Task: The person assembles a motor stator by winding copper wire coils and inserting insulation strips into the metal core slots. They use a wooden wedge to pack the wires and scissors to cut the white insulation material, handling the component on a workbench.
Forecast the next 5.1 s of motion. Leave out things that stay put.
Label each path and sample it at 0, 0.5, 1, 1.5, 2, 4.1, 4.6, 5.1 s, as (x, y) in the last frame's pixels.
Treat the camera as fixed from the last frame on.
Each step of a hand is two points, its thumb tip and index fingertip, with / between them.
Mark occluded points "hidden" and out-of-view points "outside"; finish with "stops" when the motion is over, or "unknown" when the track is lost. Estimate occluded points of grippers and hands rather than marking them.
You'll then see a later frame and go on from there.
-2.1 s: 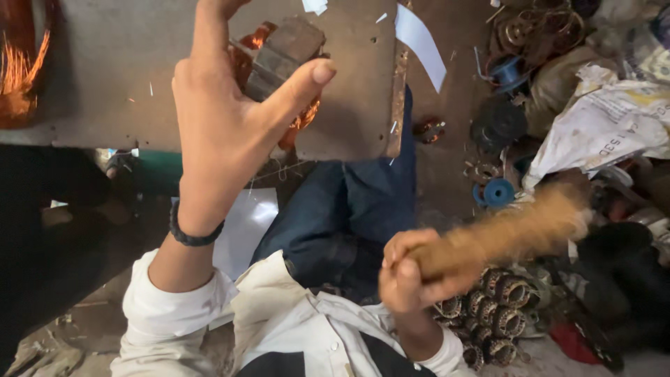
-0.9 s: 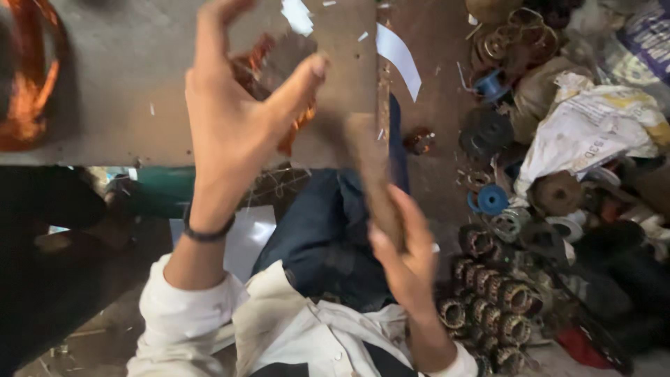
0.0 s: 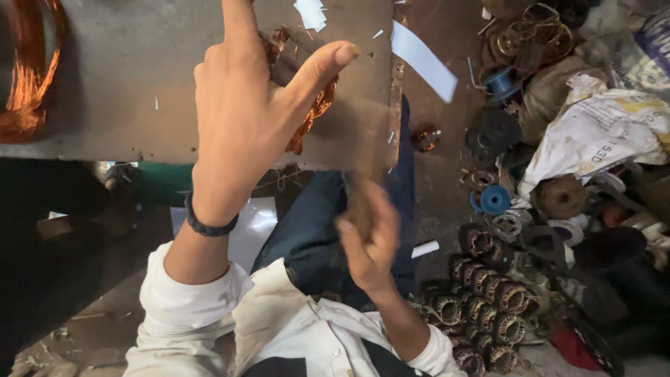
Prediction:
copper-wound motor stator: (295, 79) (311, 43) (297, 68) (306, 68) (311, 64) (286, 97) (287, 91) (282, 94)
thick wooden stick: (365, 173) (369, 175) (554, 321) (363, 182) (372, 136) hidden hidden hidden
left hand: (355, 44)/(271, 6) (343, 74)/outside (338, 92)/outside (357, 71)/outside (369, 52)/(291, 2) (283, 152)/(298, 117) (288, 150)/(289, 125) (288, 152)/(284, 133)
right hand: (338, 224)/(362, 184) (348, 232)/(369, 184) (378, 245)/(405, 221) (347, 224)/(368, 184) (345, 208)/(367, 162) (258, 31)/outside (302, 149)/(260, 88) (304, 139)/(279, 101)

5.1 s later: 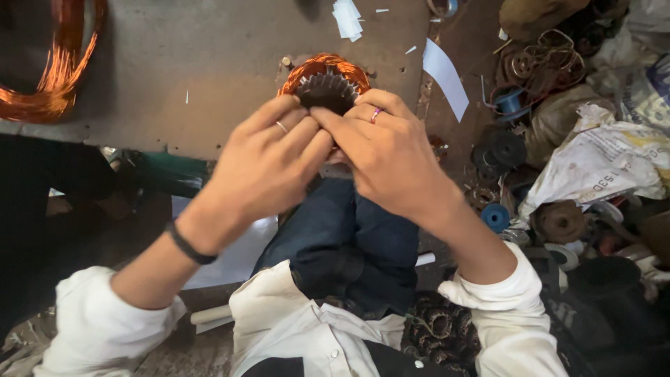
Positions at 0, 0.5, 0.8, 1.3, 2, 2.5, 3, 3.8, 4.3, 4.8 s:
copper-wound motor stator: (325, 101) (331, 101) (326, 97) (333, 109) (341, 101) (336, 96) (337, 98) (334, 98) (352, 109) (354, 113)
left hand: (321, 156)/(321, 139) (320, 170)/(328, 115) (372, 156)/(359, 108) (340, 180)/(350, 138) (321, 158)/(328, 139) (335, 150)/(337, 124) (335, 149)/(328, 137) (361, 164)/(340, 109) (332, 170)/(346, 139) (315, 162)/(332, 145)
right hand: (339, 147)/(322, 108) (339, 163)/(349, 110) (394, 161)/(425, 122) (369, 150)/(378, 143) (344, 176)/(342, 118) (341, 138)/(326, 97) (349, 135)/(337, 108) (326, 220)/(334, 203) (373, 187)/(394, 145) (345, 170)/(341, 109)

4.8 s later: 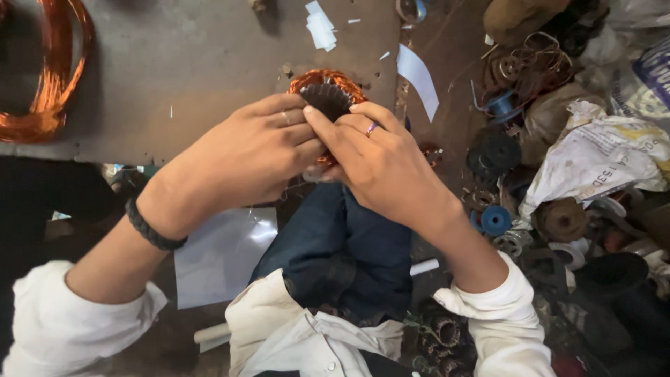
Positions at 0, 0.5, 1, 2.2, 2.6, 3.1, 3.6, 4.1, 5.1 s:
copper-wound motor stator: (327, 113) (330, 113) (327, 111) (328, 110) (326, 105) (328, 100) (324, 96) (322, 99) (318, 117)
left hand: (295, 165)/(310, 146) (320, 162)/(318, 140) (326, 162)/(319, 149) (313, 178)/(330, 136) (313, 150)/(322, 132) (323, 146)/(309, 134) (313, 146)/(314, 129) (319, 153)/(318, 135) (312, 192)/(295, 86)
right hand: (324, 170)/(310, 110) (339, 156)/(320, 115) (335, 153)/(321, 121) (366, 180)/(380, 131) (331, 155)/(307, 90) (336, 148)/(309, 96) (338, 145)/(313, 94) (336, 146)/(315, 103) (488, 206)/(516, 132)

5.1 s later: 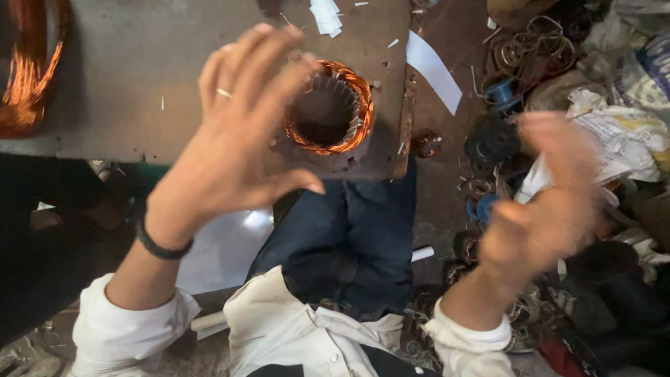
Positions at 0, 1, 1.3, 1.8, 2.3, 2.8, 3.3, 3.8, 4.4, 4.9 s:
copper-wound motor stator: (326, 108) (326, 114) (326, 110) (325, 120) (315, 127) (318, 125) (318, 119) (312, 121) (324, 134) (307, 130)
left hand: (316, 185)/(303, 74) (318, 179)/(292, 45) (331, 175)/(291, 77) (312, 182)/(279, 83) (276, 186)/(270, 31) (277, 181)/(293, 43) (278, 182)/(292, 99) (317, 178)/(317, 123) (318, 187)/(293, 82) (265, 172)/(321, 83)
right hand: (502, 205)/(531, 129) (360, 153)/(323, 143) (353, 156)/(337, 127) (483, 188)/(547, 97) (347, 184)/(324, 142) (347, 162)/(314, 153) (344, 157)/(357, 110) (334, 178)/(341, 169) (453, 228)/(477, 121) (336, 188)/(321, 148)

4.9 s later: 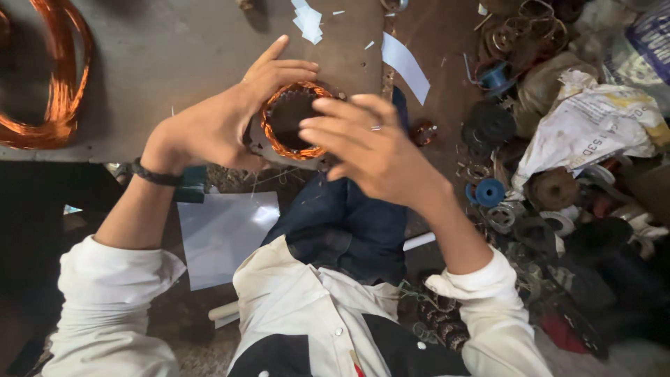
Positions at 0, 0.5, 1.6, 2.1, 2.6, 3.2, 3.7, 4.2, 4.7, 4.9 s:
copper-wound motor stator: (300, 121) (283, 120) (254, 142) (215, 157) (174, 168) hidden hidden hidden (179, 142) (268, 141)
left hand: (263, 164)/(312, 76) (270, 170)/(220, 74) (278, 175)/(222, 58) (264, 173)/(235, 58) (283, 174)/(287, 128) (335, 162)/(316, 121) (311, 150)/(301, 136) (281, 174)/(222, 71) (172, 98)/(165, 68) (187, 97)/(182, 77)
right hand: (331, 176)/(314, 138) (319, 152)/(292, 145) (268, 150)/(239, 73) (308, 155)/(284, 151) (318, 148)/(297, 149) (393, 153)/(393, 140) (337, 142)/(333, 114) (292, 139)/(278, 140) (277, 157)/(269, 137) (322, 178)/(327, 131)

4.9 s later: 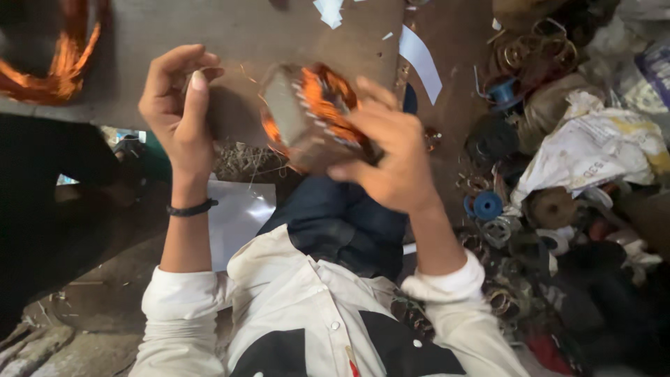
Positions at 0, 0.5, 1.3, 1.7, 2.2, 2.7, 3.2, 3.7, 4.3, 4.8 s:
copper-wound motor stator: (311, 117) (471, 161) (412, 111) (407, 83) (395, 89) (403, 130) (403, 130) (403, 130) (403, 130) hidden
left hand: (203, 77)/(200, 56) (181, 122)/(164, 102) (185, 306)/(226, 266) (247, 251)/(303, 197) (206, 289)/(264, 233) (224, 264)/(289, 199) (168, 120)/(151, 85) (183, 44)/outside (128, 19)/outside (284, 222)/(211, 121)
right hand: (334, 171)/(344, 123) (440, 183)/(448, 174) (378, 116)/(372, 114) (392, 80)/(386, 76) (391, 90)/(399, 90) (371, 195)/(370, 188) (428, 201)/(426, 196) (425, 213)/(422, 197) (450, 211)/(453, 204) (321, 137)/(340, 88)

